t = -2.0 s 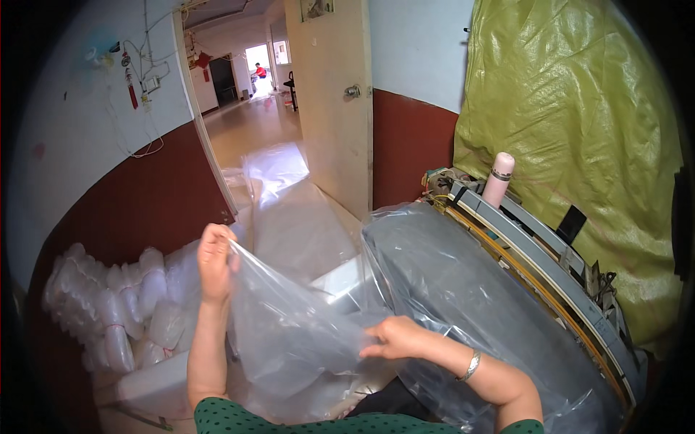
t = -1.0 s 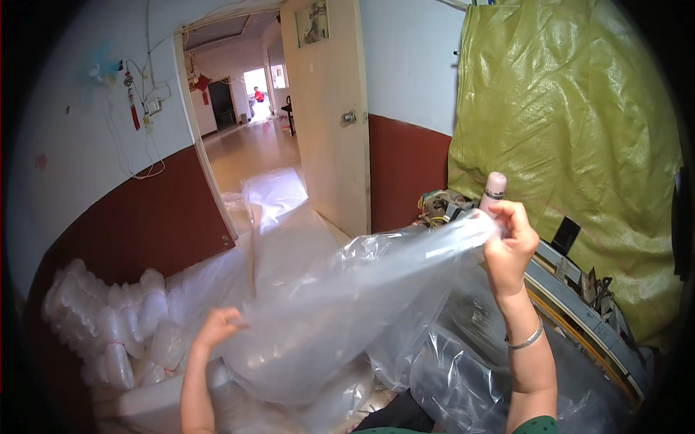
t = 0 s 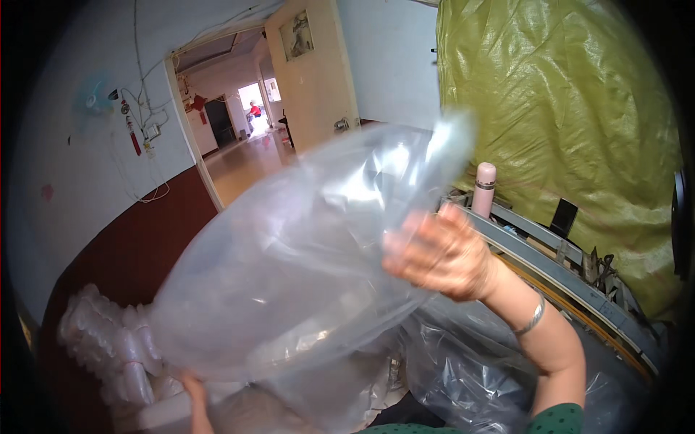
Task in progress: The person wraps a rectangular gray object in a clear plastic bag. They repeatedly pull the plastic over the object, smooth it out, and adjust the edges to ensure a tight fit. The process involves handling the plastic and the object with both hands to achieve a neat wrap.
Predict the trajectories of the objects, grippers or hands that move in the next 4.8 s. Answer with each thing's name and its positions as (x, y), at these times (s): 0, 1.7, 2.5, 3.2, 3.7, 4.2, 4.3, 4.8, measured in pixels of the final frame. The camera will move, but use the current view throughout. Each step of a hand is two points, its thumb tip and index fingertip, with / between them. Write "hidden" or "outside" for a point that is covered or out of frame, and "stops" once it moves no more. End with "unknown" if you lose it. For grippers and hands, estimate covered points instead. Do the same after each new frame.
large clear plastic bag: (309, 266) (442, 364) (497, 381) (494, 376) (509, 361) (518, 367) (520, 376) (546, 411)
left hand: (181, 368)/(175, 363) (555, 308)/(564, 306) (548, 335)/(550, 336) (547, 348)/(546, 348) (554, 295)/(553, 295) (552, 314)/(553, 305) (526, 324)/(523, 320) (494, 334)/(491, 329)
right hand: (425, 267)/(399, 257) (538, 365)/(530, 356) (550, 367)/(547, 357) (559, 374)/(560, 371) (559, 381)/(563, 371) (583, 311)/(576, 314) (594, 325)/(589, 330) unknown

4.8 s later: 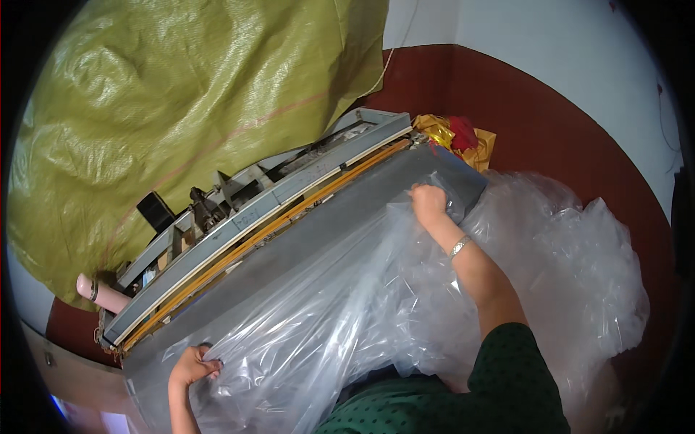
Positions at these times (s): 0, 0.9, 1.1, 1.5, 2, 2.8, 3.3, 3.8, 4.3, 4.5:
large clear plastic bag: (331, 320) (258, 394) (246, 392) (285, 367) (301, 348) (294, 330) (289, 309) (281, 317) (260, 357) (256, 370)
left hand: (221, 365)/(216, 365) outside (106, 417)/(100, 417) (178, 403)/(166, 393) (202, 358)/(188, 342) (147, 341)/(151, 344) (139, 334)/(141, 337) (134, 343)/(134, 345) (135, 384)/(132, 384) (148, 397)/(139, 396)
right hand: (413, 194)/(416, 194) (434, 171)/(438, 171) (434, 166)/(440, 166) (466, 164)/(470, 163) (475, 161)/(475, 164) (445, 149)/(444, 150) (387, 152)/(389, 154) (398, 151)/(399, 149) (265, 221)/(261, 208) (286, 272)/(286, 269)

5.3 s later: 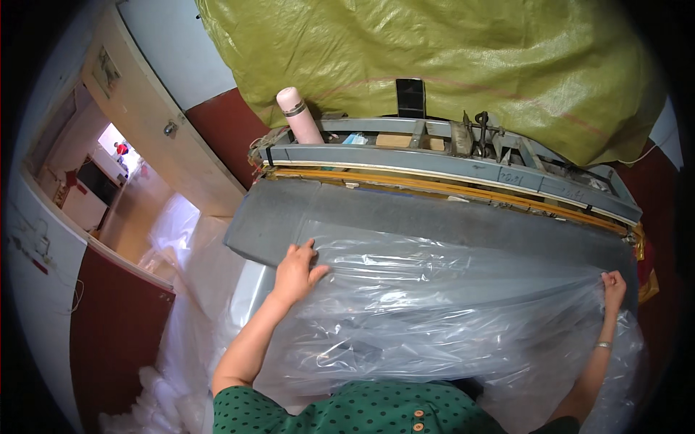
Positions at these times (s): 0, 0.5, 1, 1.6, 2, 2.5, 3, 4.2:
large clear plastic bag: (434, 309) (435, 296) (453, 276) (448, 283) (432, 301) (410, 310) (342, 304) (362, 316)
left hand: (326, 267)/(314, 249) (302, 208)/(300, 210) (304, 173)/(304, 177) (304, 179)/(302, 179) (236, 283)/(231, 278) (365, 368)/(369, 363) (190, 296)/(187, 293) (385, 205)/(383, 196)
right hand: (605, 274)/(609, 281) (608, 260)/(608, 266) (598, 222)/(598, 226) (605, 224)/(608, 222) (635, 296)/(648, 303) (624, 197)/(625, 191) (421, 187)/(418, 180) (419, 160)/(417, 149)

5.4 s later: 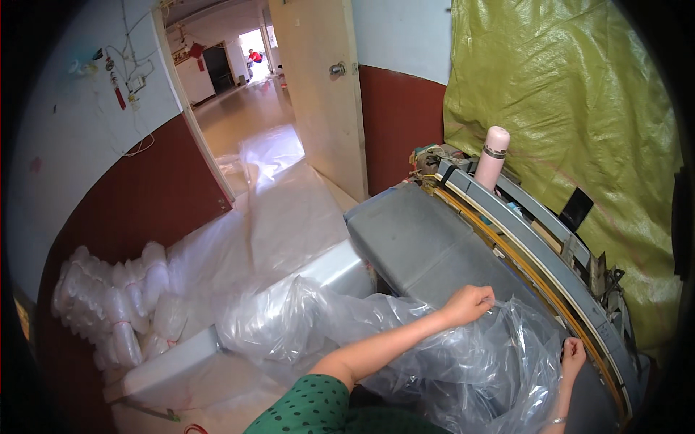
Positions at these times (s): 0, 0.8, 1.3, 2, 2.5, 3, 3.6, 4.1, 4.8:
large clear plastic bag: (445, 358) (444, 358) (470, 370) (495, 393) (486, 386) (442, 381) (423, 386) (441, 313) (444, 353)
left hand: (492, 304)/(489, 302) (491, 302)/(489, 300) (490, 299)/(492, 288) (518, 289)/(514, 287) (518, 294)/(517, 291) (494, 350)/(497, 346) (310, 338)/(308, 336) (384, 113)/(375, 113) (393, 200)/(391, 190)
right hand: (568, 341)/(567, 344) (569, 340)/(567, 343) (560, 337)/(562, 336) (554, 318)/(556, 308) (529, 294)/(526, 285) (562, 303)/(558, 305) unknown

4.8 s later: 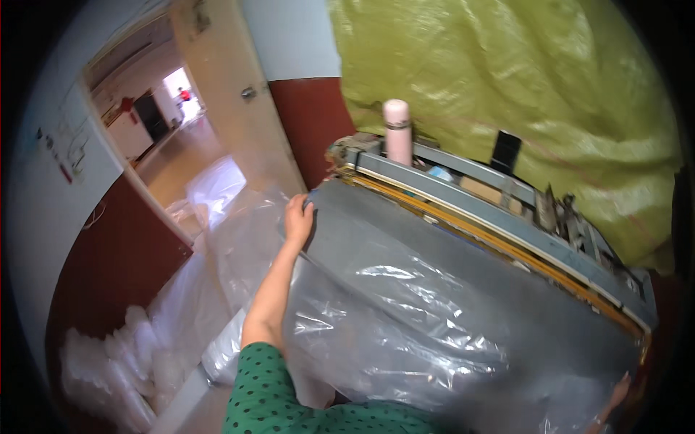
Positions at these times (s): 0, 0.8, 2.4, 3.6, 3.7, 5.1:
large clear plastic bag: (407, 331) (474, 373) (459, 349) (425, 321) (430, 323) (446, 353)
left hand: (310, 204)/(306, 196) outside (396, 293)/(406, 301) (318, 252)/(315, 240) (328, 268)/(327, 255) (370, 250)/(370, 241)
right hand: (624, 376)/(626, 375) (624, 368)/(627, 361) (627, 370)/(627, 371) (627, 362)/(628, 361) (628, 363)/(628, 363) (628, 365)/(626, 370)

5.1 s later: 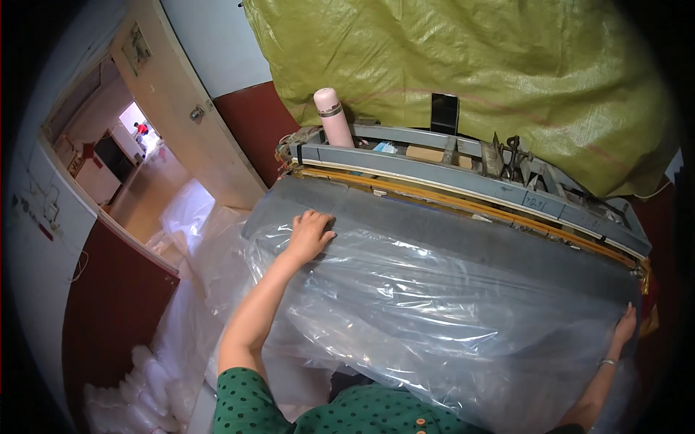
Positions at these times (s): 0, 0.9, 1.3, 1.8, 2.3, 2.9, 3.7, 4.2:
large clear plastic bag: (429, 320) (452, 322) (446, 328) (436, 323) (429, 278) (482, 294) (499, 292) (495, 295)
left hand: (331, 232)/(331, 223) (336, 214)/(334, 212) (335, 224)/(335, 219) (331, 215)/(328, 214) (313, 158)/(312, 159) (313, 174)/(313, 179) (302, 174)/(301, 175) (309, 182)/(308, 182)
right hand: (631, 304)/(630, 309) (647, 308)/(642, 311) (646, 321)/(642, 319) (638, 315)/(640, 309) unknown

